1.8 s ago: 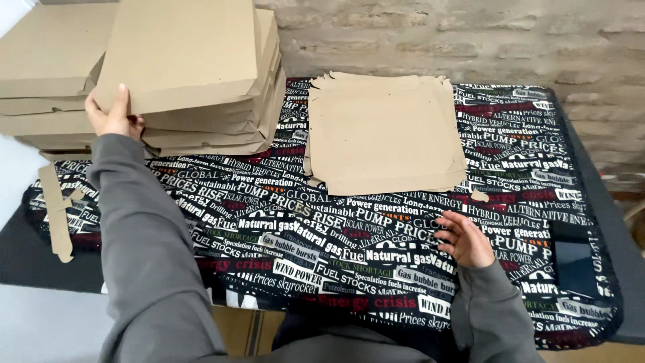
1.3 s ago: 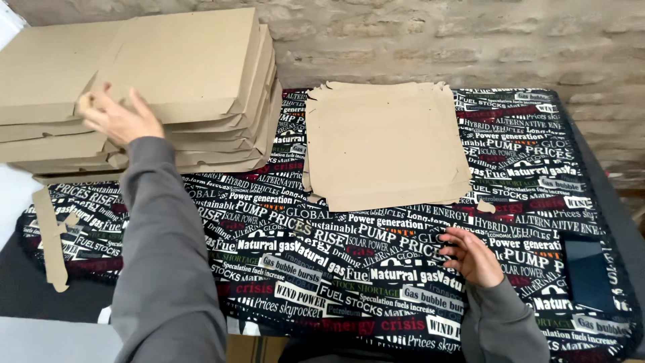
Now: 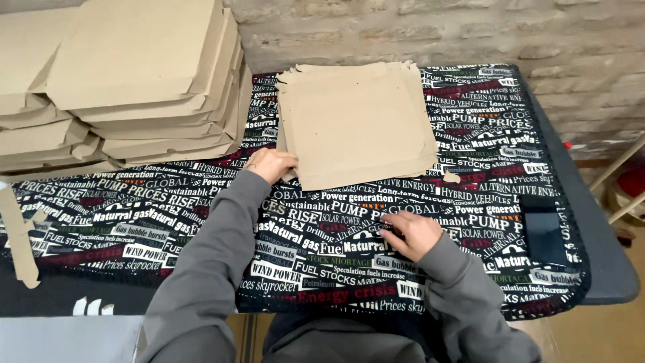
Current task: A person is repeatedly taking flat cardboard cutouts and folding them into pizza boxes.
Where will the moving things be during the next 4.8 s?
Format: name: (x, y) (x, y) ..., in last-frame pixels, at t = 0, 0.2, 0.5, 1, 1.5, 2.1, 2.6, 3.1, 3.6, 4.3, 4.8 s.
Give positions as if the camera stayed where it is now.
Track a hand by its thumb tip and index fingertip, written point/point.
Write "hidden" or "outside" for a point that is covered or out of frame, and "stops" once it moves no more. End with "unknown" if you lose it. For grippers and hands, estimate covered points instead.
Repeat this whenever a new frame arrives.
cardboard pizza box lid: (357, 127) (360, 130) (352, 134) (356, 135) (358, 135) (365, 136) (331, 142) (342, 144) (354, 140) (324, 133) (322, 140)
left hand: (290, 166)/(296, 166) (300, 169)/(307, 167) (318, 196)/(319, 188) (325, 199)/(317, 197) (322, 200)/(321, 197) (328, 208)/(322, 192) (278, 182)/(286, 166) (323, 200)/(305, 175) (335, 206)/(328, 204) (260, 177)/(263, 162) (308, 192)/(292, 182)
right hand: (382, 233)/(383, 219) (365, 213)/(363, 185) (366, 183)/(371, 177) (355, 193)/(362, 189) (353, 197)/(358, 192) (345, 203)/(347, 191) (393, 176)/(390, 162) (368, 191)/(371, 185) (355, 194)/(359, 191) (393, 170)/(389, 161) (385, 189)/(376, 174)

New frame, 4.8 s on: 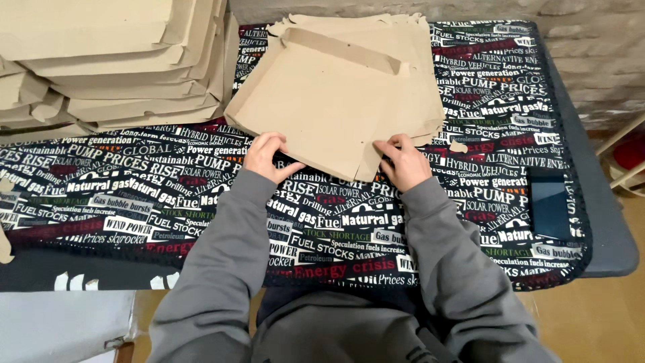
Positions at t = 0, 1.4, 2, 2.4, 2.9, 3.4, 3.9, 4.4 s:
cardboard pizza box lid: (317, 106) (320, 133) (325, 133) (322, 131) (335, 128) (346, 139) (340, 155) (339, 174)
left hand: (302, 164)/(284, 153) (264, 170)/(262, 160) (269, 171)/(266, 162) (270, 171)/(267, 162) (287, 175)/(281, 155) (264, 145)/(248, 138) (265, 168)/(263, 147) (268, 185)/(265, 168)
right hand: (384, 161)/(376, 144) (417, 132)/(417, 128) (422, 135)/(422, 124) (410, 137)/(416, 124) (433, 125)/(442, 117) (425, 133)/(435, 111) (412, 131)/(421, 114) (413, 129)/(415, 119)

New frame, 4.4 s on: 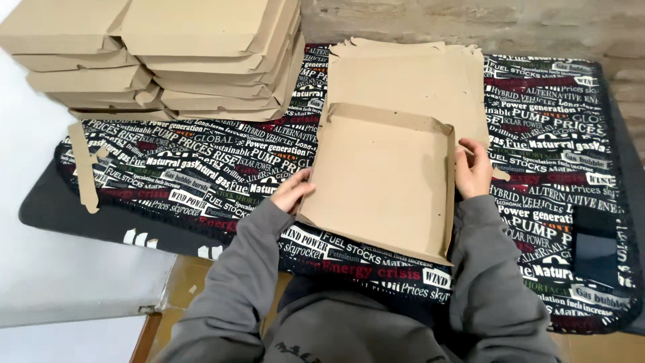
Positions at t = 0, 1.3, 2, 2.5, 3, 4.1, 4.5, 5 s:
cardboard pizza box lid: (381, 182) (191, 14) (211, 21) stops
cardboard pizza box base tray: (405, 83) (405, 83) (405, 83) (409, 100) (411, 103) (389, 100) (381, 103) (383, 104)
left hand: (314, 182)/(313, 168) (203, 51)/(180, 68) (291, 85)/(293, 71) (328, 142)/(336, 137) (352, 143)/(349, 138) (297, 139)/(300, 127) (322, 141)/(318, 139) (318, 137)/(321, 125)
right hand: (459, 150)/(462, 141) (452, 150)/(455, 141) (440, 156)/(444, 146) (432, 164)/(432, 152) (421, 170)/(422, 152) (433, 161)/(438, 160) (441, 156)/(450, 156) (440, 156)/(447, 156)

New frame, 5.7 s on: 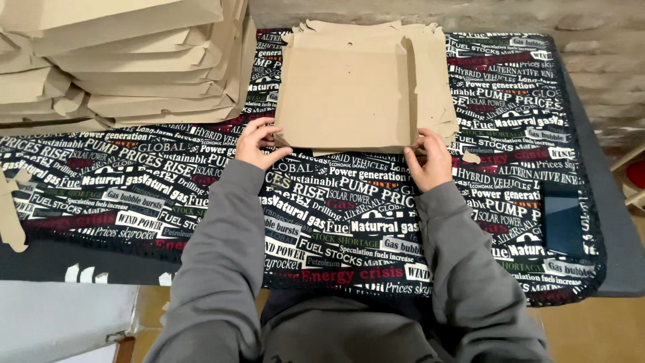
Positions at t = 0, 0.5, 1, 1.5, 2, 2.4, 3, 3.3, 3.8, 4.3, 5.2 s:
cardboard pizza box lid: (116, 20) (116, 20) (116, 20) (116, 20) (116, 20) (116, 20) outside outside (391, 59) (376, 111) (349, 142)
cardboard pizza box base tray: (348, 96) (347, 107) (356, 191) (358, 196) (354, 188) (352, 146) (353, 158) (353, 158) (353, 158) hidden hidden
left hand: (289, 149)/(280, 128) (272, 154)/(267, 151) (256, 245)/(255, 241) (260, 248)/(258, 246) (264, 243)/(262, 242) (282, 207)/(279, 191) (217, 16)/outside outside (257, 137)/(173, 41) (289, 188)/(274, 175) (292, 203)/(263, 186)
right hand: (407, 148)/(415, 146) (440, 132)/(442, 129) (442, 131)/(448, 125) (429, 125)/(428, 125) (451, 130)/(438, 120) (442, 134)/(434, 124) (433, 137)/(428, 131) (432, 137)/(428, 132) (466, 148)/(471, 111) (454, 187)/(448, 172) (422, 188)/(424, 179)

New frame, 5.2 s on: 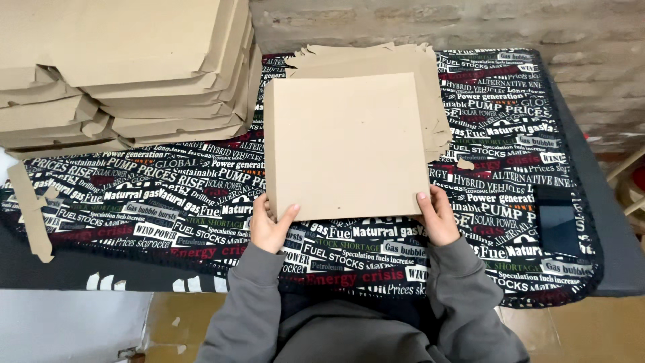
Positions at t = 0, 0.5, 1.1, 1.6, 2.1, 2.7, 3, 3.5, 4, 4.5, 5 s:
cardboard pizza box lid: (348, 147) (356, 151) (324, 200) (326, 205) (322, 213) (317, 221) (321, 225) (320, 224) (315, 221) (327, 184) (309, 180)
left hand: (297, 209)/(269, 194) (261, 206)/(279, 199) (187, 163)/(233, 143) (221, 175)/(229, 151) (240, 183)/(243, 174) (213, 183)/(235, 177) (167, 183)/(224, 178) (198, 183)/(217, 162) (208, 183)/(207, 177) (283, 263)/(247, 211) (274, 288)/(231, 222)
right hand: (421, 192)/(423, 184) (447, 196)/(446, 186) (431, 209)/(418, 197) (433, 205)/(417, 197) (424, 205)/(411, 195) (419, 207)/(407, 197) (425, 211)/(415, 202) (422, 212)/(414, 201) (410, 219)/(405, 196) (423, 215)/(419, 194) (415, 212)/(409, 187)

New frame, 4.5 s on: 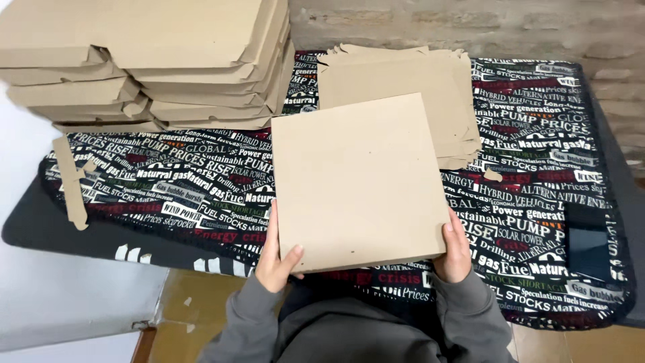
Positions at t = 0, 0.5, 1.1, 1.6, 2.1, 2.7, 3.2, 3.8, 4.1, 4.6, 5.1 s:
cardboard pizza box lid: (358, 182) (338, 177) (193, 98) (74, 25) (75, 5) outside outside outside stops
flat cardboard cutout: (398, 79) (398, 79) (398, 79) (398, 79) (398, 79) (398, 79) (400, 92) (401, 114) (391, 120) (401, 111) (377, 110)
left hand: (306, 255)/(274, 202) (295, 279)/(259, 211) (163, 198)/(122, 152) (93, 47)/(37, 46) (59, 32)/(42, 40) (90, 1)/outside (345, 176)/(342, 163) (378, 182)/(382, 177) (306, 151)/(315, 136) (299, 153)/(296, 132) (311, 161)/(308, 152)
right hand: (448, 223)/(446, 202) (441, 219)/(436, 193) (413, 228)/(422, 193) (404, 243)/(407, 216) (406, 246)/(406, 222) (406, 247)/(404, 225) (400, 252)/(397, 231) (378, 193)/(388, 167) (398, 191)/(423, 171) (429, 170)/(440, 162) (446, 170)/(451, 164)

